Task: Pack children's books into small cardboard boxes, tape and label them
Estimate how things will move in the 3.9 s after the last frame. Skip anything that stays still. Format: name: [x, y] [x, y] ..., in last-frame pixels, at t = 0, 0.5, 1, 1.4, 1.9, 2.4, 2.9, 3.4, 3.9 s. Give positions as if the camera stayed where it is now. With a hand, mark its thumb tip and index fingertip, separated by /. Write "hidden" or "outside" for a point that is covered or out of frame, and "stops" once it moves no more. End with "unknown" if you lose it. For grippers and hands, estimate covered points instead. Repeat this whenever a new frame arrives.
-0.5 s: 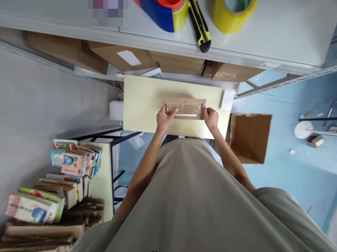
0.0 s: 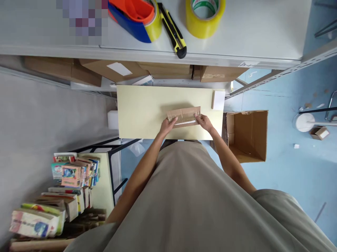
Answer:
white adhesive label: [219, 100] [219, 100] [219, 100] [220, 101] [223, 99] [221, 114] [220, 117] [219, 116] [222, 104]
left hand: [177, 117]/[176, 119] [173, 123]/[171, 116] [182, 116]/[184, 108] [202, 118]/[206, 112] [208, 113]/[211, 104] [209, 116]/[215, 109] [210, 117]/[214, 111] [215, 117]/[214, 110] [214, 110]/[210, 99]
right hand: [194, 114]/[196, 121] [201, 123]/[199, 116] [213, 102]/[216, 91] [218, 96]/[217, 92] [221, 107]/[217, 108] [221, 122]/[216, 124] [219, 127]/[215, 129] [217, 116]/[220, 118] [238, 98]/[230, 102]

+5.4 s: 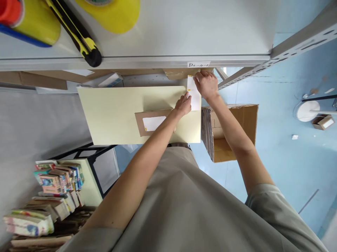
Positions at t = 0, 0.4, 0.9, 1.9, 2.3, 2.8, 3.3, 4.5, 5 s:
white adhesive label: [193, 84] [192, 82] [188, 106] [85, 148] [42, 156] [15, 158] [21, 165] [71, 147] [96, 155]
label backing paper: hidden hidden hidden hidden hidden hidden hidden [83, 138] outside
left hand: [189, 106]/[192, 96] [191, 108]/[192, 96] [185, 113]/[186, 108] [85, 172]/[100, 166] [43, 183]/[62, 175] [13, 183]/[38, 177] [20, 176]/[37, 171] [72, 143]/[75, 142] [40, 111]/[48, 114]
right hand: [194, 74]/[193, 76] [197, 71]/[196, 73] [198, 103]/[198, 108] [77, 136]/[108, 136] [25, 145]/[71, 142] outside/[46, 142] [14, 158]/[35, 149] [73, 153]/[83, 152] [96, 161]/[107, 160]

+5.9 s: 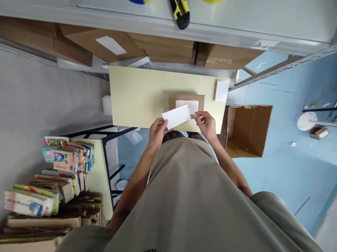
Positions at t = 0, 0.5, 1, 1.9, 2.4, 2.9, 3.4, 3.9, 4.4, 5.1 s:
small cardboard box: [187, 106] [187, 106] [187, 106] [187, 106] [187, 106] [186, 106] [185, 106] [186, 106] [186, 106] [191, 113]
white adhesive label: [176, 116] [184, 123] [184, 123] [186, 107] [186, 106] [185, 106] [186, 106] [187, 107] [186, 106] hidden
left hand: [168, 119]/[166, 122] [178, 126]/[175, 129] [175, 120]/[173, 122] [175, 106]/[175, 108] [175, 106]/[175, 107] [174, 106]/[175, 107] [174, 105]/[175, 107] [174, 109]/[175, 111] [177, 108]/[174, 112] [172, 116]/[169, 110]
right hand: [193, 114]/[193, 115] [195, 118]/[196, 122] [194, 123]/[194, 126] [197, 109]/[197, 112] [197, 109]/[197, 110] [188, 113]/[191, 102] [174, 122]/[176, 106] [174, 116]/[174, 103] [184, 115]/[187, 103] [208, 115]/[204, 112]

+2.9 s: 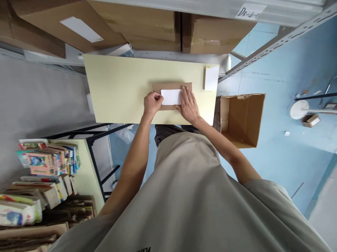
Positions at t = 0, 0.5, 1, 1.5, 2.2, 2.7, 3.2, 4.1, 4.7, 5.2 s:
small cardboard box: [172, 96] [172, 96] [173, 96] [172, 96] [178, 103] [185, 122] [229, 142] [228, 113] [217, 103] [219, 98]
left hand: [160, 98]/[162, 98] [160, 97]/[162, 98] [161, 101]/[162, 103] [163, 100]/[160, 104] [158, 108]/[155, 102] [171, 122]/[169, 119] [213, 135]/[214, 130] unknown
right hand: [175, 103]/[179, 92] [161, 114]/[162, 98] [161, 108]/[160, 94] [171, 106]/[174, 93] [197, 105]/[193, 103] [198, 125]/[197, 119] [236, 144]/[229, 147] [227, 125]/[223, 124] [217, 115]/[214, 113] unknown

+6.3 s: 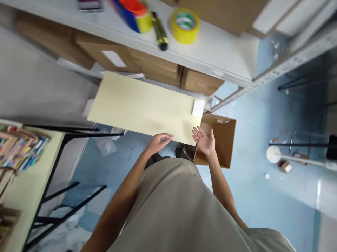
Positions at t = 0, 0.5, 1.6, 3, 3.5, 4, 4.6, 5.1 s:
left hand: [173, 140]/[172, 141] [27, 182]/[49, 176] outside outside outside outside outside outside
right hand: [210, 129]/[199, 126] [69, 128]/[64, 137] outside outside outside outside outside outside

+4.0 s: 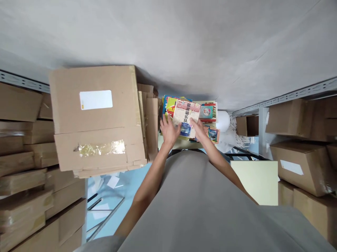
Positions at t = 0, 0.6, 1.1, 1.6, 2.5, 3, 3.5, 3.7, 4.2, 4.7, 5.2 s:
bunch of books with cream cover on top: [186, 118] [214, 122] [212, 121] [203, 118] [222, 124] [223, 104] [208, 110] [203, 111] [212, 116] stops
blue book with banana cover: [166, 105] [181, 116] [180, 116] [185, 110] [161, 100] [166, 107] [164, 120] [168, 124] [199, 127] [242, 179] outside
left hand: [180, 123]/[169, 114] [174, 126]/[170, 115] [175, 124]/[166, 114] [187, 123]/[185, 116] [154, 111]/[155, 108] [161, 120]/[160, 115] [159, 134]/[156, 131] [164, 136]/[160, 134] [190, 135]/[186, 132] [229, 175]/[227, 163] outside/[267, 238]
right hand: [190, 117]/[189, 116] [219, 122]/[219, 121] [218, 122]/[216, 121] [205, 118]/[206, 117] [228, 125]/[227, 123] [227, 104]/[230, 98] unknown

